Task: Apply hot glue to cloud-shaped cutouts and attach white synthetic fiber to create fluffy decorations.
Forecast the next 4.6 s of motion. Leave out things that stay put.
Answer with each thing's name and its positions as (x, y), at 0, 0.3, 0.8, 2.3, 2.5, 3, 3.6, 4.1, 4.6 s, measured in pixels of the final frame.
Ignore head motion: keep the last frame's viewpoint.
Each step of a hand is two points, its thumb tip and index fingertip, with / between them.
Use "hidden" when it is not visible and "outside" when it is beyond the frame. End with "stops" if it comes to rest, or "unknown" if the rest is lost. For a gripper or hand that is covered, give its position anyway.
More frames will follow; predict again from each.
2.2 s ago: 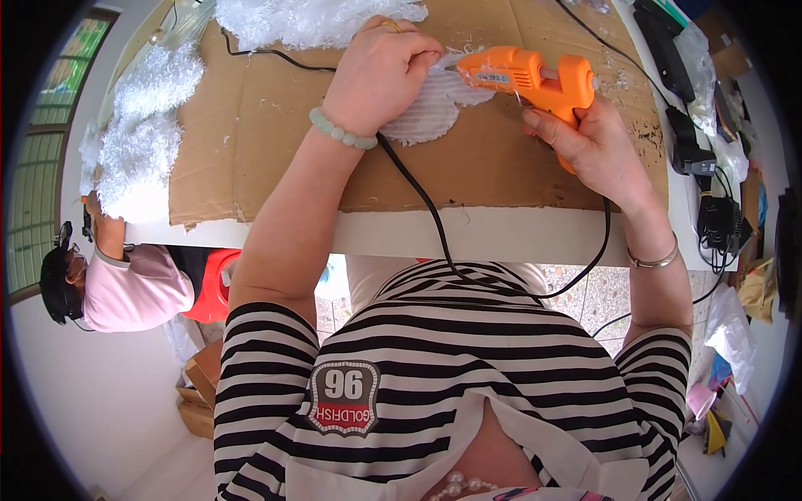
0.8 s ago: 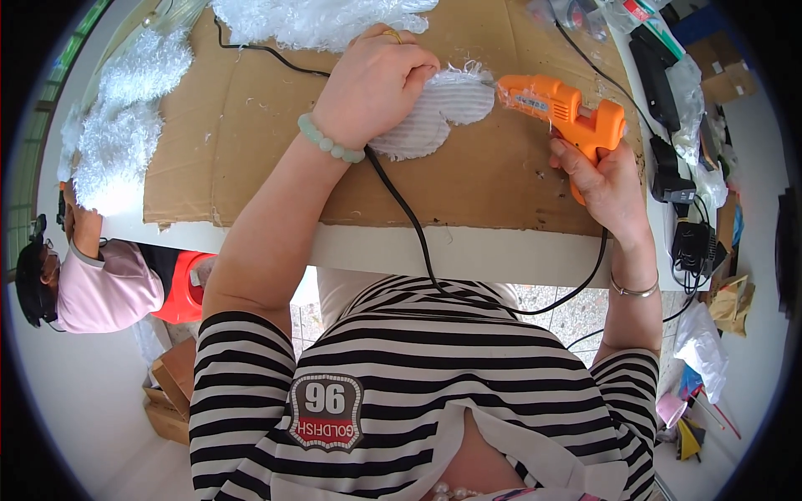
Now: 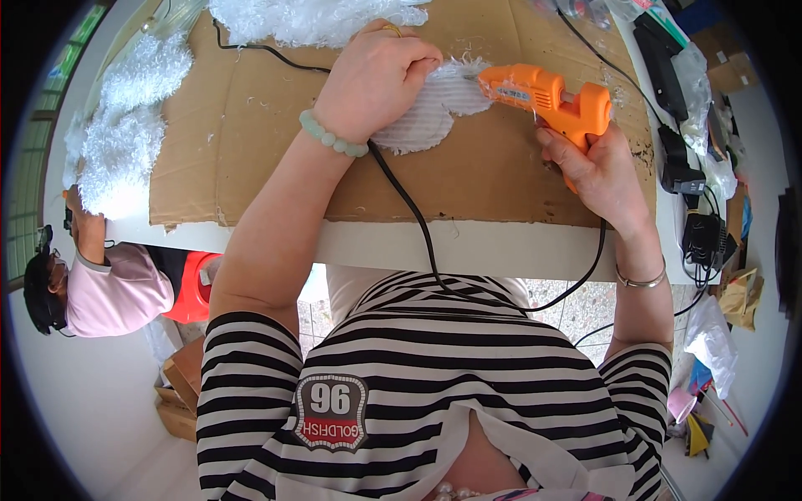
orange hot glue gun: (556, 100) (526, 98) (518, 96) (617, 82) (612, 80) (512, 25) (516, 29) (484, 42) (492, 42)
white cloud-shaped cutout: (431, 103) (431, 103) (431, 103) (458, 111) (463, 111) (477, 104) (462, 99) (421, 105) (415, 106)
left hand: (428, 61)/(430, 65) (425, 60)/(428, 58) (421, 59)/(426, 54) (433, 98)/(443, 97) (436, 102)/(448, 100) (442, 116)/(444, 113) (440, 126)/(449, 112) (391, 167)/(414, 150) (341, 184)/(352, 178)
right hand: (544, 138)/(544, 117) (519, 140)/(520, 119) (513, 140)/(513, 115) (604, 109)/(586, 98) (604, 102)/(581, 95) (490, 49)/(485, 65) (494, 64)/(486, 56) (474, 81)/(469, 69) (482, 77)/(474, 68)

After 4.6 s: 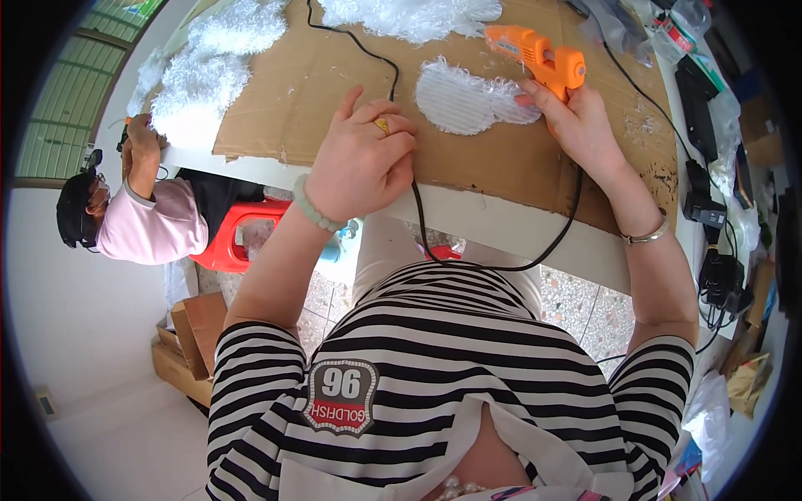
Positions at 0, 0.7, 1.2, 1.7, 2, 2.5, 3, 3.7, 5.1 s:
orange hot glue gun: (541, 58) (521, 85) (516, 83) (506, 76) (506, 75) (511, 84) (512, 73) (509, 85) (511, 92)
left hand: (398, 147)/(408, 143) (443, 150)/(445, 134) (456, 170)/(456, 135) (462, 171)/(456, 136) (462, 170)/(455, 138) (460, 171)/(453, 138) (456, 173)/(456, 139) (456, 171)/(456, 139) (456, 173)/(449, 138)
right hand: (529, 84)/(526, 78) (517, 120)/(509, 104) (507, 115)/(510, 107) (501, 103)/(511, 107) (503, 106)/(515, 113) (508, 113)/(515, 114) (510, 102)/(522, 109) (511, 117)/(519, 116) (511, 121)/(526, 124)

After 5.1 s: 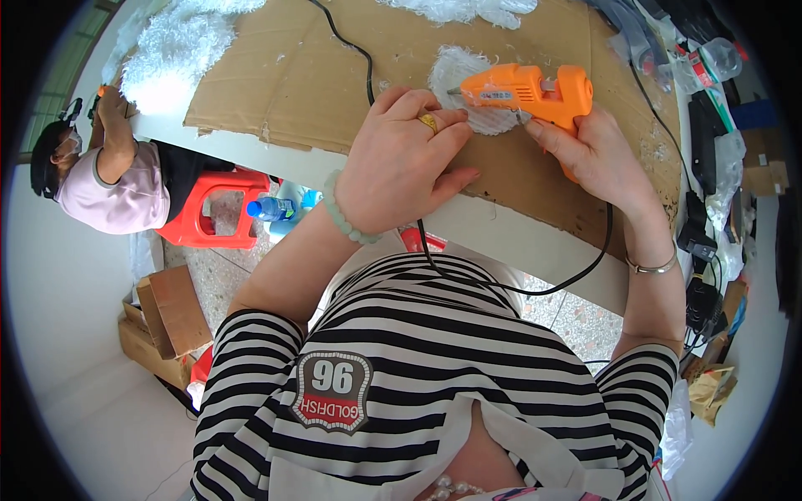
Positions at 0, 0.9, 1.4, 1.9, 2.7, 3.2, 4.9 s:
orange hot glue gun: (536, 94) (566, 79) (558, 62) (563, 62) (598, 67) (594, 68) (620, 91)
white cloud-shaped cutout: (484, 108) (484, 108) (484, 108) (484, 108) (499, 95) (497, 96) (513, 99)
left hand: (464, 172)/(464, 133) (463, 167)/(464, 134) (462, 161)/(461, 135) (378, 59)/(382, 50) (429, 58)/(448, 55) (434, 47)/(455, 48) (435, 80)/(445, 75)
right hand: (533, 126)/(544, 129) (553, 115)/(558, 126) (557, 72)/(521, 79) (558, 70)/(527, 73) (589, 66)/(560, 63) (582, 67)/(554, 68) (633, 56)/(606, 53)

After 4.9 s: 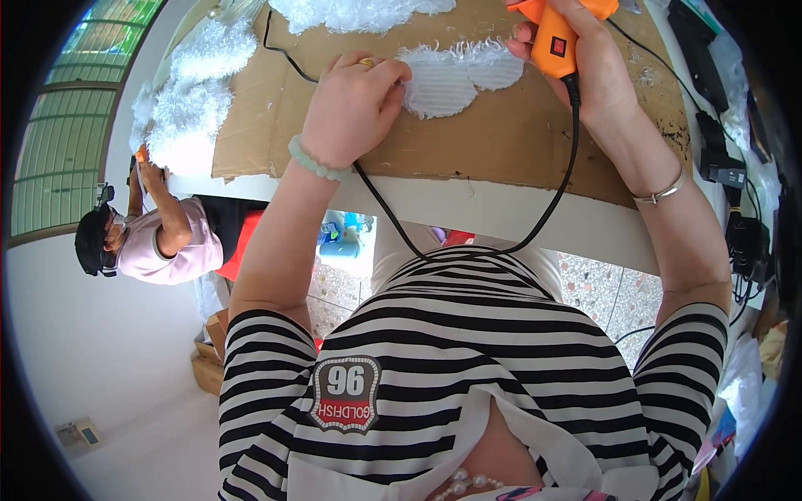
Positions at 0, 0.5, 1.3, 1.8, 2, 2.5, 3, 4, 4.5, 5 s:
orange hot glue gun: (559, 25) (692, 12) (615, 85) (608, 89) (610, 92) (607, 93) (614, 105) (573, 88) (563, 96) (578, 81)
left hand: (394, 86)/(401, 79) (408, 90)/(416, 55) (472, 44)/(476, 36) (473, 72)/(486, 55) (470, 73)/(482, 59) (469, 69)/(480, 59) (468, 59)/(485, 57) (464, 47)/(489, 52) stops

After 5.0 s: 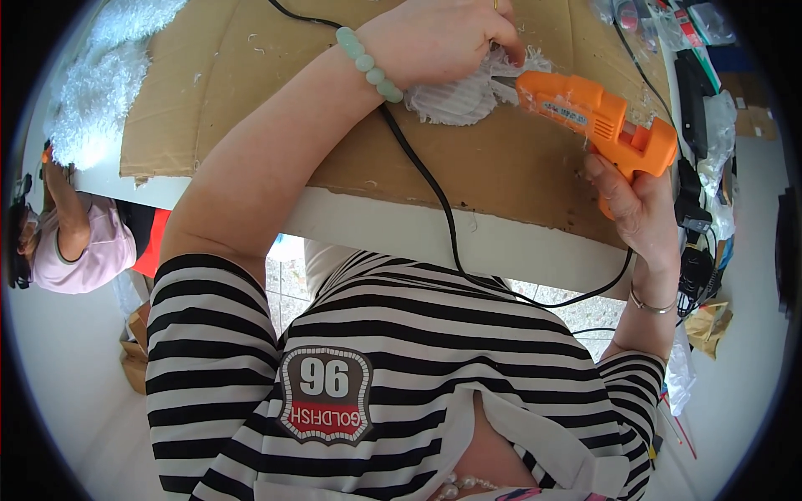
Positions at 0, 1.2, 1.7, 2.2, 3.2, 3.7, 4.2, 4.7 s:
orange hot glue gun: (604, 120) (579, 140) (574, 145) (568, 141) (547, 122) (536, 111) (555, 122) (561, 126)
left hand: (486, 42)/(508, 54) (482, 48)/(497, 55) (485, 46)/(503, 57) (483, 45)/(508, 58) (495, 24)/(536, 30) (472, 16)/(518, 23) stops
right hand: (583, 167)/(589, 145) (564, 185)/(575, 152) (568, 189)/(569, 156) (553, 189)/(565, 145) (546, 170)/(539, 137) (535, 158)/(531, 123) (549, 171)/(552, 126) (555, 175)/(554, 133)

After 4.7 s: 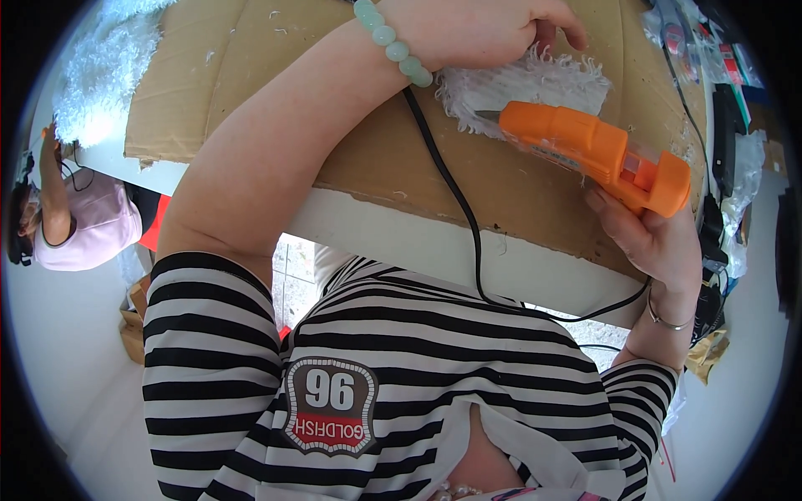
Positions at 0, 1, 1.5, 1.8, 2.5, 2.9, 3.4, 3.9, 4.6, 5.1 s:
orange hot glue gun: (604, 153) (635, 163) (636, 158) (615, 158) (589, 135) (757, 160) (692, 111) (673, 111) (656, 110) (645, 115)
left hand: (529, 15)/(570, 36) (526, 12)/(570, 34) (531, 16)/(572, 37) (531, 17)/(569, 40) (519, 15)/(566, 35) (510, 9)/(569, 30) outside (416, 93)/(427, 77) (441, 59)/(450, 45) (448, 115)/(479, 103)
right hand: (590, 203)/(597, 159) (622, 211)/(634, 165) (623, 208)/(636, 160) (602, 210)/(607, 160) (581, 191)/(590, 144) (752, 214)/(724, 189) (693, 80)/(670, 78) (677, 77)/(656, 78) (657, 74)/(634, 65) (656, 69)/(634, 73)

